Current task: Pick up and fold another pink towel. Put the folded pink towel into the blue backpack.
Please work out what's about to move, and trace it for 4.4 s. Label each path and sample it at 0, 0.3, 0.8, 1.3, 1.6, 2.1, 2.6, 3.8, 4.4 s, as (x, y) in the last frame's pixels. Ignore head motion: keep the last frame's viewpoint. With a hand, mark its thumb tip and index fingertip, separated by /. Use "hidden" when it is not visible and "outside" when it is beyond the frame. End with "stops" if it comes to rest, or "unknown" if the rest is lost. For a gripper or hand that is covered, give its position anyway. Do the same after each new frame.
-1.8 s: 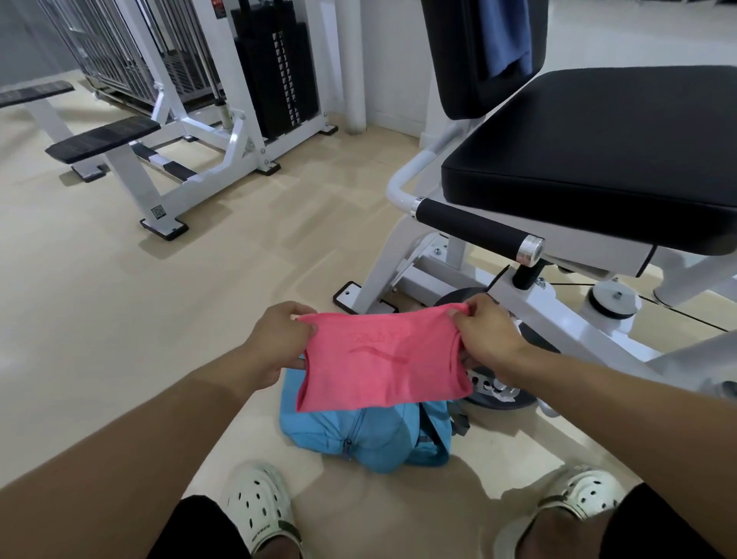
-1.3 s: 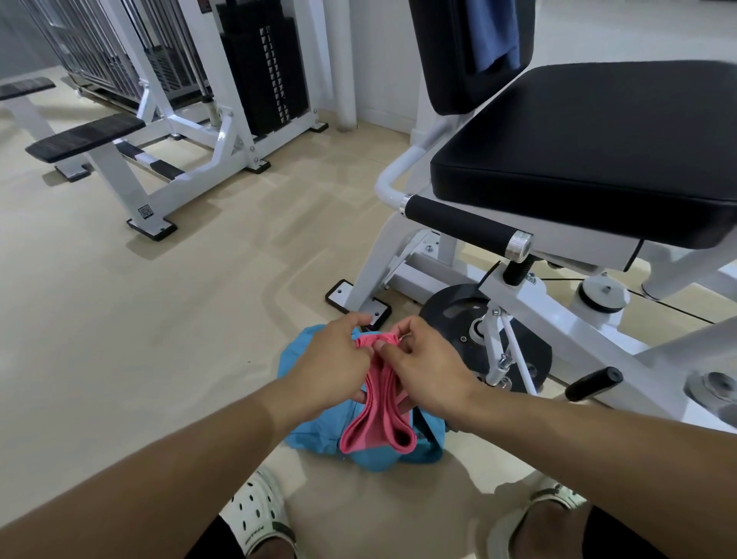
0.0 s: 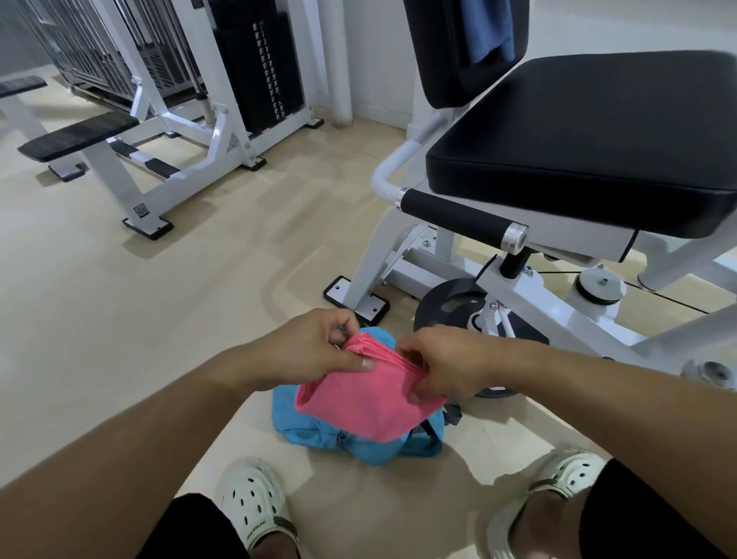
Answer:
pink towel: (368, 392) (371, 387) (388, 344) (397, 376) (388, 389) (375, 361) (388, 369) (423, 375) (424, 401)
left hand: (375, 367)/(354, 355) (377, 346)/(358, 338) (366, 320)/(376, 334) (372, 342)/(383, 352) (370, 337)/(399, 355) (382, 322)/(386, 347) (366, 362)/(367, 343) (390, 423)/(397, 387) (389, 440)/(392, 403)
right hand: (409, 396)/(410, 375) (380, 374)/(388, 355) (395, 325)/(390, 312) (407, 366)/(412, 338) (383, 371)/(386, 369) (402, 387)/(372, 342) (386, 379)/(361, 341) (433, 379)/(424, 352) (432, 403)/(432, 404)

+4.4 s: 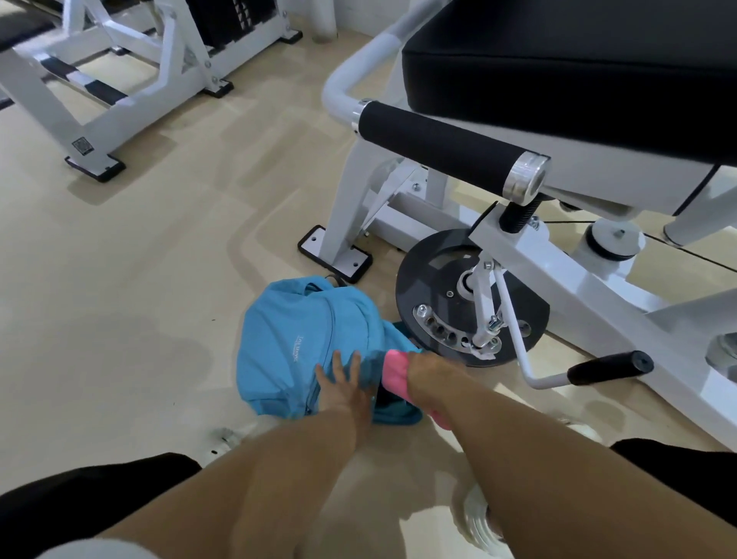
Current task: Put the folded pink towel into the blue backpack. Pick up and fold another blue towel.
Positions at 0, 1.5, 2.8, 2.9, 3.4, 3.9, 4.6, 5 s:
pink towel: (400, 376) (336, 357) hidden hidden hidden hidden hidden hidden
blue backpack: (325, 346) (289, 341) (304, 340) (308, 336) (306, 395) stops
left hand: (362, 415)/(367, 372) (302, 330)/(299, 353) (349, 296)/(349, 321) (366, 312)/(367, 328) (345, 298)/(335, 302) (272, 170)/(285, 174) outside outside
right hand: (409, 379)/(409, 379) (332, 338)/(341, 343) (438, 285)/(436, 279) (440, 290)/(438, 287) (415, 285)/(403, 275) (306, 179)/(289, 162) outside outside

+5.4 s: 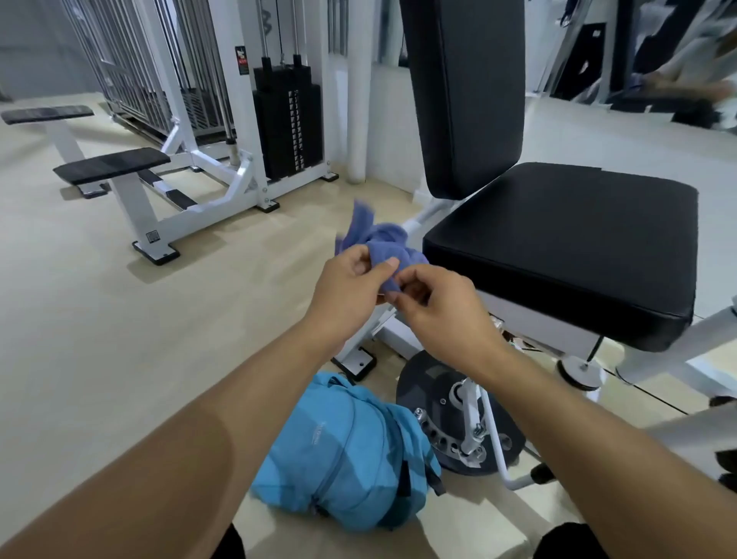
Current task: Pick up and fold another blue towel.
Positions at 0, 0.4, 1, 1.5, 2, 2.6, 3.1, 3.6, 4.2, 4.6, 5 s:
blue towel: (378, 244) (381, 313) (385, 382) (384, 392) (363, 395) (343, 392) (317, 396) (349, 408) (342, 430) (364, 418) (349, 374)
left hand: (390, 263)/(394, 264) (375, 291)/(384, 297) (374, 289)/(365, 301) (376, 351)/(374, 340) (358, 333)/(357, 346) (319, 284)/(324, 301) (329, 286)/(307, 295) (341, 296)/(320, 328) (348, 319)/(295, 336) (370, 343)/(335, 351) (348, 325)/(337, 323)
right hand: (390, 292)/(389, 296) (412, 311)/(400, 277) (380, 324)/(380, 326) (376, 331)/(379, 334) (377, 348)/(371, 346) (360, 381)/(384, 385) (369, 350)/(366, 352) (359, 368)/(373, 366) (356, 374)/(372, 376) (368, 380)/(355, 349) (368, 370)/(374, 374)

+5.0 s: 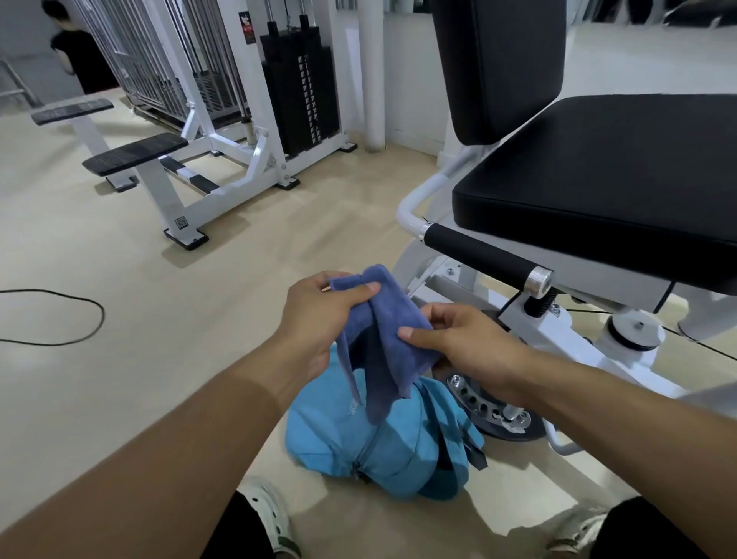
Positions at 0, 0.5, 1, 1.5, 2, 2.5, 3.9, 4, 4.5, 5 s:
blue towel: (380, 340) (384, 394) (394, 379) (415, 398) (408, 399) (405, 405) (346, 374) (351, 376) (391, 397) (356, 381)
left hand: (375, 288)/(363, 287) (382, 296)/(392, 300) (393, 305)/(388, 313) (385, 310)/(403, 315) (390, 333)/(406, 328) (397, 337)/(397, 332) (276, 287)/(272, 290) (281, 292)/(277, 294) (307, 384)/(295, 377) (327, 325)/(310, 329)
right hand: (400, 334)/(407, 337) (401, 328)/(390, 305) (395, 316)/(395, 318) (401, 313)/(405, 319) (396, 322)/(403, 327) (391, 331)/(399, 322) (437, 376)/(438, 352) (444, 372)/(446, 367) (485, 338)/(483, 340) (402, 349)/(389, 344)

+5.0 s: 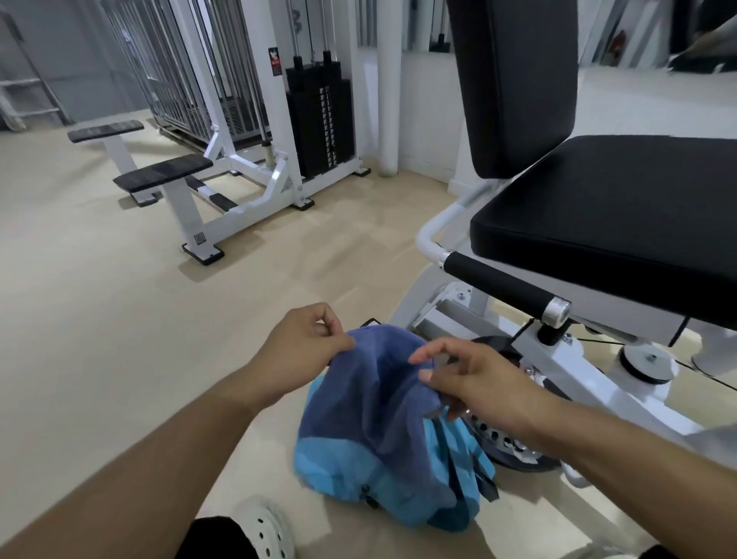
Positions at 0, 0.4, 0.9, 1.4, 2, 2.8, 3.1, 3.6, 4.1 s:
blue towel: (378, 401) (400, 417) (407, 415) (415, 441) (391, 425) (358, 453) (372, 427) (384, 449) (358, 401)
left hand: (351, 345)/(334, 347) (396, 352)/(377, 355) (399, 348)/(388, 358) (417, 381)/(399, 366) (360, 374)/(351, 358) (371, 393)/(368, 367) (368, 400)/(385, 373) (373, 398)/(391, 379) (296, 350)/(309, 354)
right hand: (423, 372)/(411, 366) (420, 381)/(407, 364) (414, 369)/(415, 379) (412, 365)/(418, 369) (434, 394)/(463, 397) (403, 491)/(376, 488) (401, 433)/(400, 374) (406, 435)/(421, 429) (452, 428)/(457, 425)

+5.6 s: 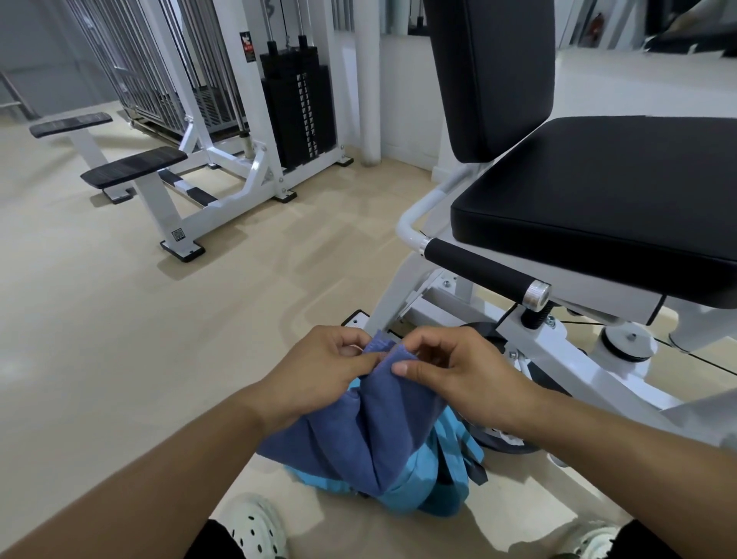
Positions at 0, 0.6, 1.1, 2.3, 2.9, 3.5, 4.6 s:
blue towel: (363, 424) (370, 426) (372, 430) (356, 382) (378, 414) (389, 413) (422, 453)
left hand: (392, 351)/(385, 366) (391, 353)/(385, 382) (389, 355)/(390, 373) (326, 331)/(270, 367) (320, 408)/(282, 390) (320, 368)/(319, 384) (412, 397)/(409, 403)
right hand: (395, 364)/(390, 366) (393, 365)/(396, 347) (400, 373)/(410, 366) (449, 369)/(456, 360) (471, 386)/(477, 388) (477, 348)/(481, 357) (411, 387)/(410, 384)

